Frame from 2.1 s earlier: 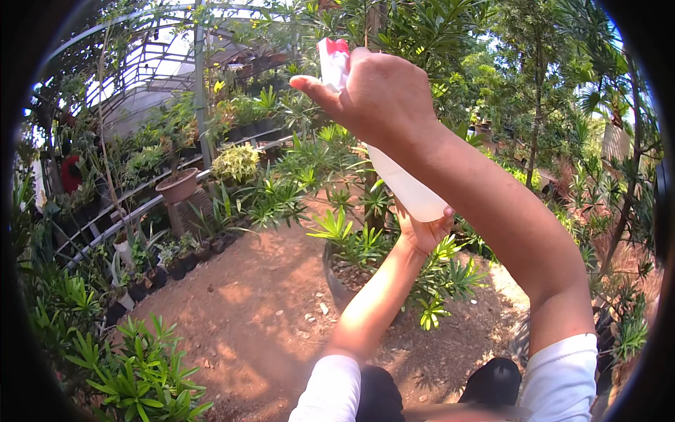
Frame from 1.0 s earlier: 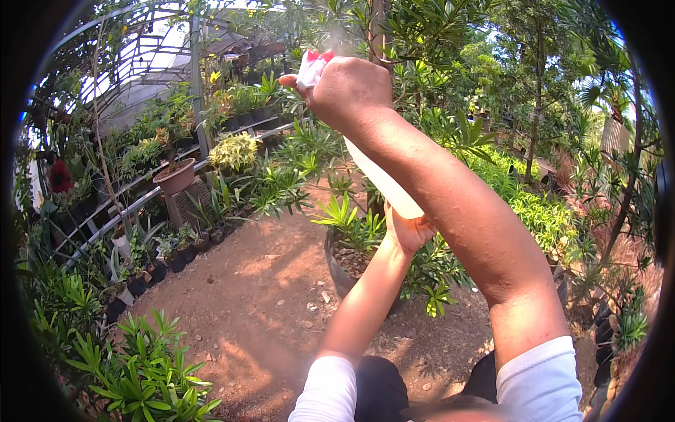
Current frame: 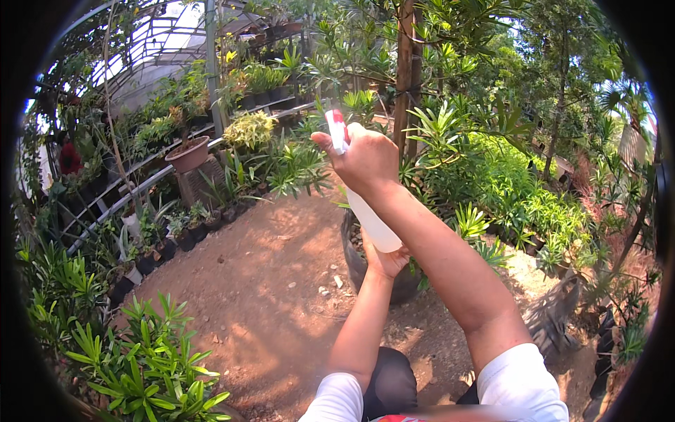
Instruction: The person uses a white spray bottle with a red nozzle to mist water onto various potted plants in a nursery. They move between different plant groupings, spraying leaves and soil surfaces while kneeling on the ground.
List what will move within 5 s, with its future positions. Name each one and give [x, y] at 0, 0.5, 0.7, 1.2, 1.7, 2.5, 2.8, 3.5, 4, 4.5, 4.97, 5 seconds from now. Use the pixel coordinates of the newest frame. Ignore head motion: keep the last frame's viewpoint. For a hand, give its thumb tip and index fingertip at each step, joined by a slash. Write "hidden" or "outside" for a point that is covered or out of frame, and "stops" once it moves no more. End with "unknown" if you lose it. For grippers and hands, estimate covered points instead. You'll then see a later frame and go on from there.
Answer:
white spray bottle with red nozzle: [366, 209] [360, 245] [334, 257] [354, 267] [338, 277] [365, 257] [377, 249] [386, 256] [373, 263] [440, 269] [487, 271] [487, 273]
left hand: [359, 219]/[393, 212] [339, 262]/[370, 247] [357, 270]/[377, 256] [379, 279]/[394, 272] [348, 282]/[359, 274] [359, 261]/[384, 260] [359, 259]/[389, 263] [364, 276]/[395, 277] [367, 277]/[392, 279] [374, 275]/[394, 269] [447, 287]/[464, 296] [448, 291]/[465, 298]
right hand: [313, 136]/[351, 145] [328, 185]/[343, 167] [281, 250]/[314, 230] [305, 231]/[335, 225] [298, 243]/[317, 242] [342, 203]/[361, 205] [368, 191]/[382, 201] [381, 204]/[384, 212] [345, 209]/[364, 219] [513, 231]/[484, 217] [533, 201]/[507, 211] [532, 202]/[505, 212]

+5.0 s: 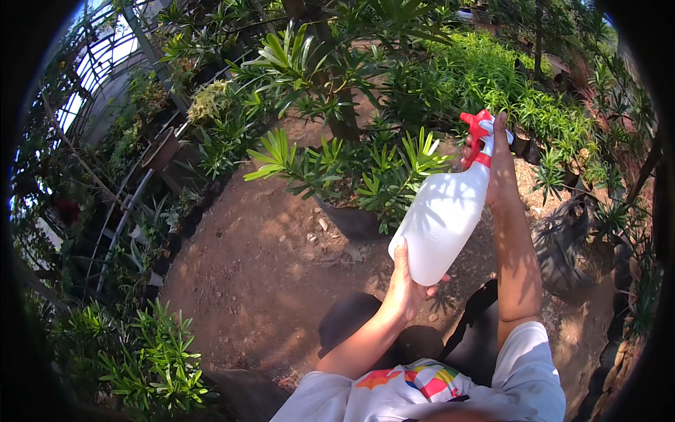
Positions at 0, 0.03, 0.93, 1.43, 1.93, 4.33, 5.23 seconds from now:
white spray bottle with red nozzle: [449, 211] [449, 212] [430, 117] [467, 95] [495, 119] [472, 261] [482, 251]
left hand: [395, 237]/[430, 238] [397, 240]/[432, 241] [399, 156]/[436, 147] [428, 120]/[469, 124] [463, 144]/[501, 149] [507, 244]/[551, 141] [503, 253]/[513, 246]
right hand: [503, 113]/[471, 128] [501, 113]/[467, 129] [416, 21]/[409, 38] [473, 1]/[461, 12] [500, 29]/[487, 44] [461, 231]/[468, 228] [461, 218]/[465, 230]

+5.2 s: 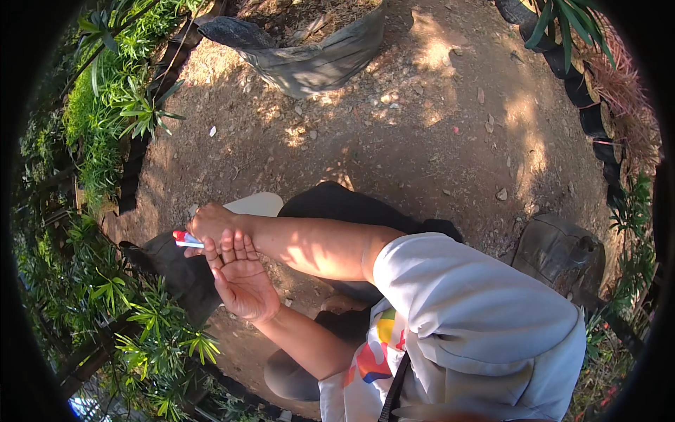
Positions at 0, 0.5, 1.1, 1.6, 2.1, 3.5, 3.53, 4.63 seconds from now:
white spray bottle with red nozzle: [241, 209] [236, 223] [237, 204] [226, 199] [243, 157] [106, 165] [107, 168] [136, 172]
left hand: [211, 275]/[209, 238] [212, 268]/[210, 247] [218, 241]/[226, 225] [239, 304]/[226, 258] [218, 175]/[227, 175] [191, 198]/[186, 185] [192, 199]/[186, 186] [168, 193]/[169, 180]
right hand: [190, 257]/[209, 237] [184, 274]/[197, 250] [176, 234]/[191, 212] [193, 182]/[209, 177] [215, 133]/[223, 134] [60, 187]/[78, 184] [61, 191]/[79, 187] [58, 164]/[78, 170]

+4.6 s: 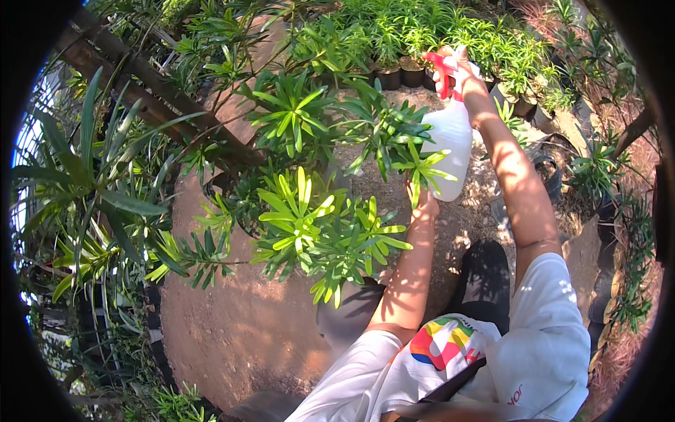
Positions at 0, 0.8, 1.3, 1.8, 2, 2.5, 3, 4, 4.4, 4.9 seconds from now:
white spray bottle with red nozzle: [448, 137] [527, 258] [486, 244] [534, 277] [547, 288] [561, 335] [569, 307] [608, 238] [569, 189] [584, 166]
left hand: [417, 164]/[419, 155] [507, 230]/[515, 241] [480, 227]/[493, 225] [520, 247]/[520, 260] [533, 251]/[531, 263] [560, 295]/[548, 302] [558, 270]/[560, 287] [593, 189]/[604, 213] [560, 169]/[574, 171] [557, 133]/[577, 145]
right hand: [460, 48]/[436, 64] [572, 244]/[563, 234] [494, 231]/[503, 227] [585, 279]/[572, 264] [598, 309]/[591, 285] [597, 381]/[598, 353] [610, 329]/[606, 304] unknown

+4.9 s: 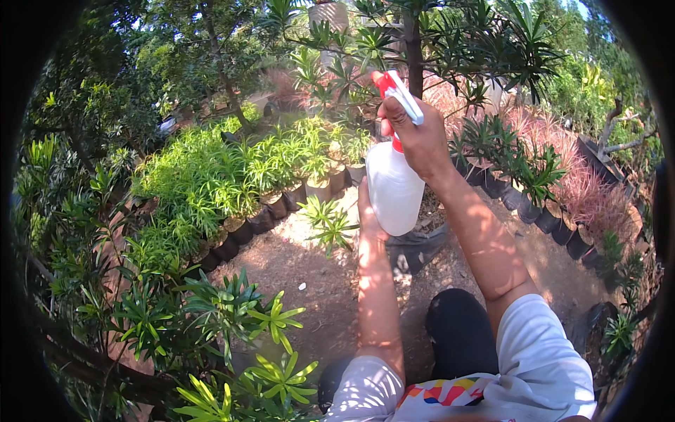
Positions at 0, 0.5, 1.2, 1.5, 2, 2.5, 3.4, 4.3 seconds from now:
white spray bottle with red nozzle: [395, 175] [415, 190] [418, 231] [435, 222] [480, 211] [483, 176] [466, 208] [400, 236]
left hand: [360, 178]/[383, 166] [383, 188]/[401, 183] [429, 223]/[437, 218] [428, 221]/[428, 219] [505, 177]/[482, 147] [503, 129]/[490, 118] [482, 184]/[471, 171] [399, 194]/[372, 184]
right hand: [380, 100]/[378, 106] [423, 120]/[417, 136] [491, 245]/[453, 204] [453, 268]/[457, 204] [463, 248]/[475, 197] [455, 223]/[483, 172] [440, 228]/[468, 198] [396, 281]/[407, 215]

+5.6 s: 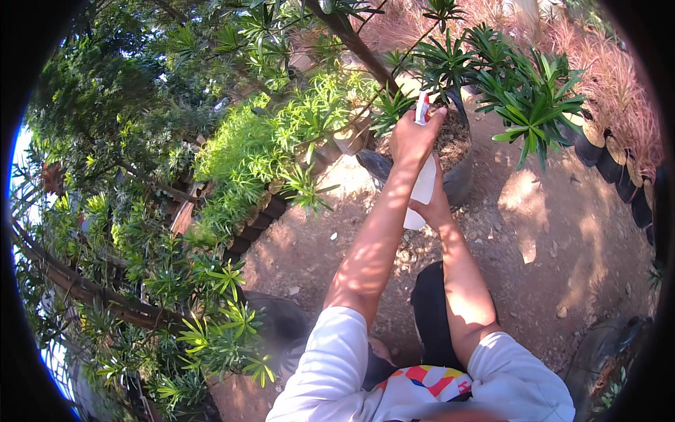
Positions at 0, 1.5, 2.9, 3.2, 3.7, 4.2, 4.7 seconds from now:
white spray bottle with red nozzle: [424, 177] [346, 213] [352, 335] [264, 357] [134, 260] [82, 216] [119, 173]
left hand: [437, 112]/[424, 121] [287, 160]/[295, 153] [316, 320]/[314, 311] [203, 340]/[232, 308] [119, 224]/[128, 214] [87, 205]/[98, 191] [124, 165]/[128, 154]
right hand: [406, 200]/[437, 154] [383, 201]/[357, 206] [393, 311]/[378, 323] [319, 323]/[311, 350] [158, 238]/[176, 265] [178, 230]/[193, 261] [336, 131]/[342, 175]

